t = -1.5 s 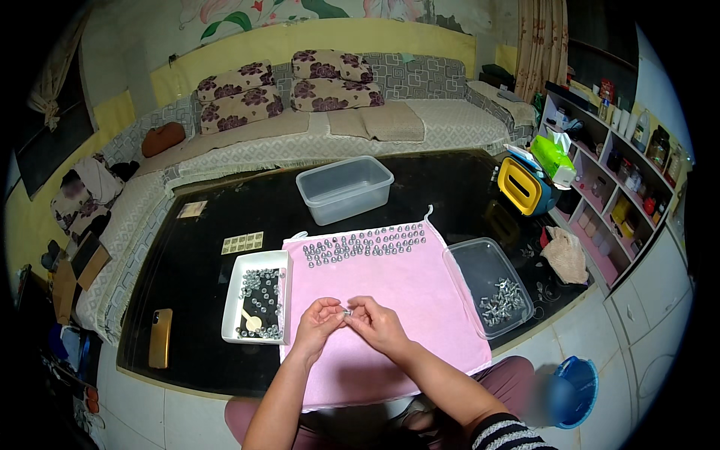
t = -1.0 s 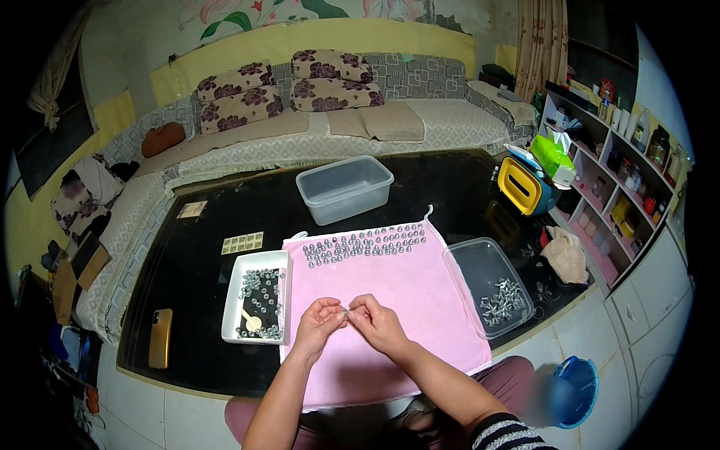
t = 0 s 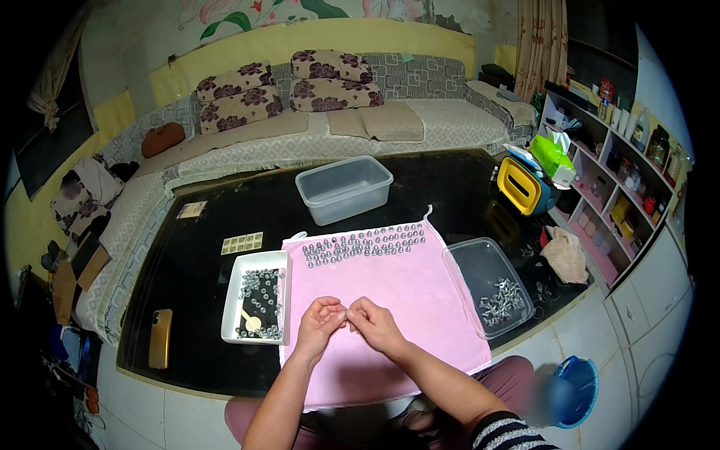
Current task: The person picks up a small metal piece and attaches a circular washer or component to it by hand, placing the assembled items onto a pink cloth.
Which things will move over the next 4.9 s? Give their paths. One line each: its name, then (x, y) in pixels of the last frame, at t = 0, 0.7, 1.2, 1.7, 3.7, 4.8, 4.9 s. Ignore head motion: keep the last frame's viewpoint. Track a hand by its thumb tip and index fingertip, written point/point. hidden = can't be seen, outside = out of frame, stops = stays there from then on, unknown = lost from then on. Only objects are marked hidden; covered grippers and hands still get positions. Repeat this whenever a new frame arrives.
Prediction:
small silver metal pin: (347, 313) (346, 313) (349, 313) (351, 316) hidden (415, 247) (413, 247)
small round washer: (345, 312) (345, 312) (349, 313) (351, 316) hidden (415, 248) (413, 248)
left hand: (342, 313)/(338, 303) (347, 317)/(339, 303) (349, 317)/(341, 303) (350, 320)/(342, 304) (357, 329)/(354, 309) (261, 318)/(254, 307) (257, 320)/(251, 309)
right hand: (352, 308)/(352, 319) (352, 306)/(350, 318) (353, 307)/(354, 324) (353, 307)/(354, 325) (357, 323)/(356, 333) (417, 247)/(417, 245) (419, 246)/(418, 245)

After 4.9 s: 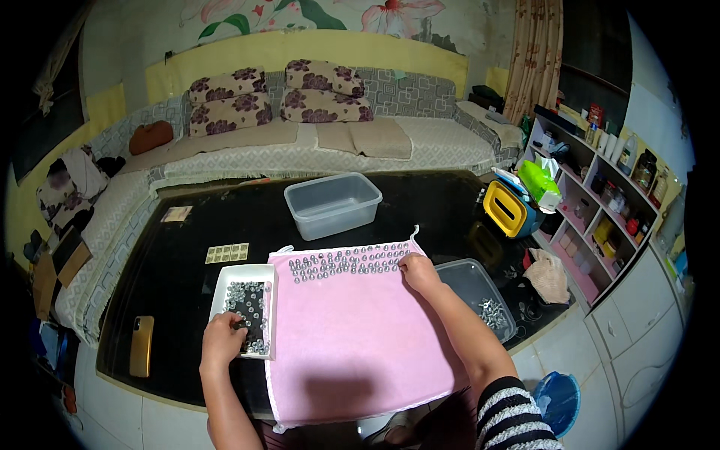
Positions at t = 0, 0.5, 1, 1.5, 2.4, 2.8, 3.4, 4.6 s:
small round washer: hidden hidden hidden (327, 336) (348, 343) stops
small silver metal pin: hidden hidden hidden (466, 317) (354, 345) stops
left hand: (243, 332)/(236, 321) (249, 332)/(244, 317) (247, 319)/(244, 316) (321, 341)/(322, 334) (346, 345)/(346, 339) stops
right hand: (405, 266)/(405, 264) (390, 310)/(388, 308) (430, 320)/(428, 315) (471, 319)/(471, 312) (359, 345)/(359, 343) (356, 344)/(357, 343) (356, 339)/(356, 338) (354, 338)/(354, 342)

